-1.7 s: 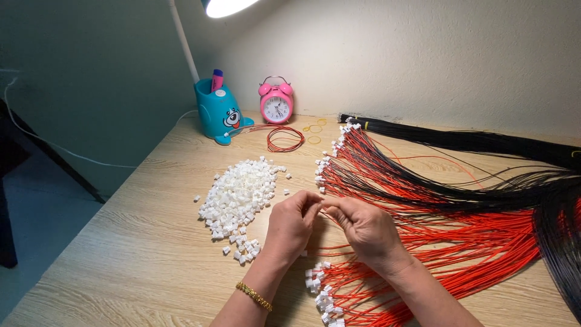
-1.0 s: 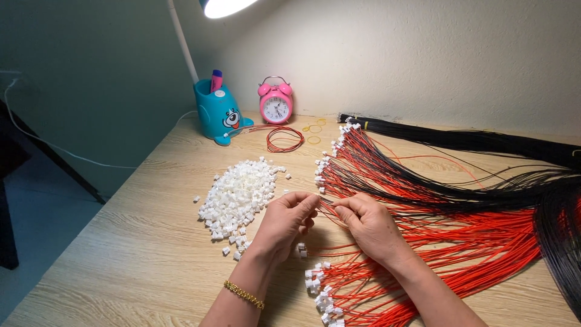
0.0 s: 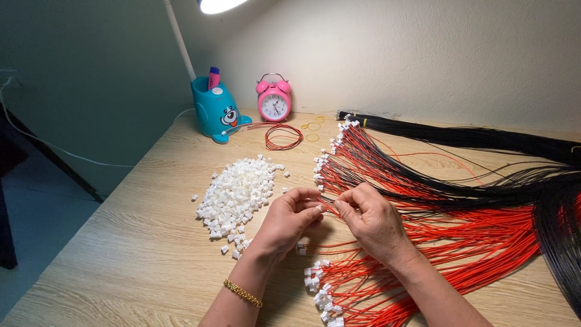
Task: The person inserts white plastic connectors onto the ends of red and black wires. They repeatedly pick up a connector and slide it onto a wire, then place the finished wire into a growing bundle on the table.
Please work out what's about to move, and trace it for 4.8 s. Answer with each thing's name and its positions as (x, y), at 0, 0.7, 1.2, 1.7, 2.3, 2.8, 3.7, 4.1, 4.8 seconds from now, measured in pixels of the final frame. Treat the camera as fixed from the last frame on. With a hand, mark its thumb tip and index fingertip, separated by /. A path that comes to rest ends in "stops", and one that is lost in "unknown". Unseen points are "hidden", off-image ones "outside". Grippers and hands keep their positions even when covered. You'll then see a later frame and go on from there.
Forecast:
bundle of red and black wires with connectors: (389, 180) (389, 180) (389, 180) (389, 180) (389, 180) (389, 180) (410, 182) (413, 173) (415, 176)
left hand: (320, 210)/(320, 194) (322, 212)/(322, 195) (322, 213)/(324, 196) (323, 214)/(327, 198) (325, 213)/(327, 204) (328, 215)/(330, 207) (355, 250)/(359, 247) (361, 254)/(360, 248) (321, 208)/(324, 193)
right hand: (338, 202)/(339, 204) (336, 207)/(339, 213) (335, 210)/(340, 216) (337, 211)/(341, 216) (335, 209)/(337, 213) (334, 209)/(334, 213) (348, 166)/(351, 167) (355, 150)/(357, 153) (355, 157)/(359, 150)

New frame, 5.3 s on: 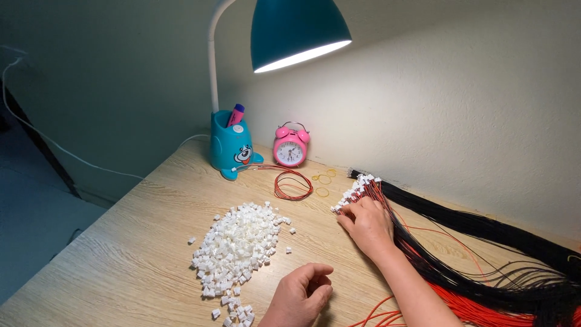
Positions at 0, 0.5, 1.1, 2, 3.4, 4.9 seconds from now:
left hand: (327, 289)/(333, 274) (326, 288)/(333, 274) (327, 288)/(334, 273) (325, 285)/(326, 254) (339, 265)/(339, 258) (337, 263)/(341, 260)
right hand: (338, 217)/(344, 213) (334, 216)/(342, 215) (345, 208)/(347, 216) (341, 281)/(338, 285) (354, 263)/(350, 266) (353, 269)/(355, 274)

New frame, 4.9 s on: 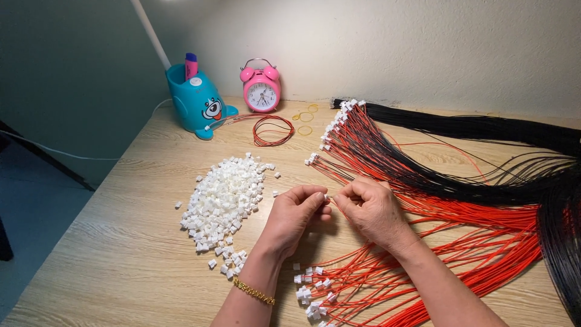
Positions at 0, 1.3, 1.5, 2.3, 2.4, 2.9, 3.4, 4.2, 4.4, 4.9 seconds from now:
bundle of black wires: (560, 245) (560, 245) (560, 245) outside outside outside outside outside (506, 308) (378, 254)
red wire with white connector: (328, 197) hidden hidden (310, 157) stops
left hand: (322, 195)/(326, 191) (368, 258)/(369, 253) (365, 262)/(370, 259) (420, 282)/(435, 264) outside outside outside/(558, 311) outside outside (316, 206)/(336, 182)
right hand: (337, 197)/(339, 201) (336, 136)/(342, 140) (330, 135)/(340, 134) outside outside (570, 303)/outside outside outside/(430, 308) (415, 326)/(399, 316) (344, 252)/(356, 255)

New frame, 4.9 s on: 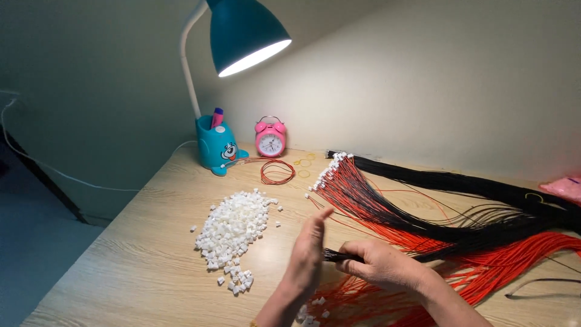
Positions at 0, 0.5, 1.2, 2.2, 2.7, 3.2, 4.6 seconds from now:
bundle of black wires: (363, 260) (361, 234) (353, 228) (353, 231) (362, 254) (371, 246) (348, 206)
red wire with white connector: hidden hidden hidden hidden hidden (310, 288) (321, 224)
left hand: (318, 220)/(332, 207) (324, 233)/(325, 231) (328, 236)/(330, 234) (302, 233)/(305, 216) (270, 220)/(271, 226) (309, 281)/(311, 274) (321, 223)/(322, 221)
right hand: (337, 267)/(346, 271) (333, 239)/(329, 240) (333, 239)/(328, 238) (336, 237)/(338, 241) (342, 252)/(343, 257) (345, 248)/(351, 258) (333, 219)/(330, 225)

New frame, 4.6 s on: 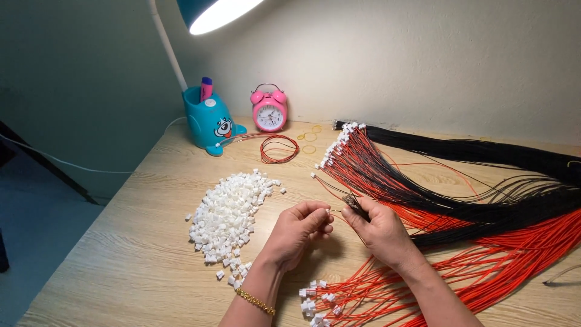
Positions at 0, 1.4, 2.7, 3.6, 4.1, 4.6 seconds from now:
bundle of black wires: (366, 216) (369, 218) (376, 211) (364, 225) (365, 221) (363, 219)
red wire with white connector: (329, 212) (336, 217) (320, 208) (335, 222) (338, 219) (340, 218)
left hand: (329, 211)/(330, 208) (333, 217)/(335, 211) (319, 207)/(322, 204) (336, 214)/(340, 219) (336, 215)/(340, 219) (344, 221)/(343, 219)
right hand: (343, 207)/(340, 213) (347, 218)/(355, 230) (352, 205)/(350, 212) (339, 228)/(341, 231) (343, 219)/(340, 224) (343, 214)/(342, 230)

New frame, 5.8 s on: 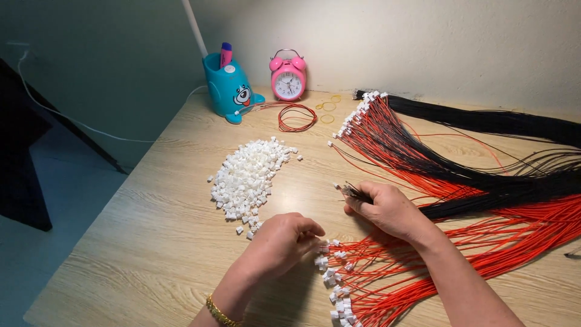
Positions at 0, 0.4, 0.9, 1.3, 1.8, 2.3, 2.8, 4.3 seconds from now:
bundle of black wires: (369, 200) (373, 194) (372, 193) (373, 193) (378, 186) stops
red wire with white connector: (337, 186) (346, 176) (345, 176) (345, 176) hidden hidden hidden hidden
red wire with white connector: hidden (336, 248) (333, 247) (332, 191) (347, 180) stops
left hand: (322, 244)/(323, 236) (335, 245)/(337, 246) (330, 248)/(328, 249) (329, 196)/(330, 190) (347, 181)/(348, 177) stops
right hand: (346, 201)/(346, 207) (354, 192)/(354, 196) (354, 193)/(354, 197) (355, 191)/(355, 196) (358, 181)/(354, 181) (358, 180)/(354, 181) (359, 181)/(353, 181) (357, 181)/(360, 190)

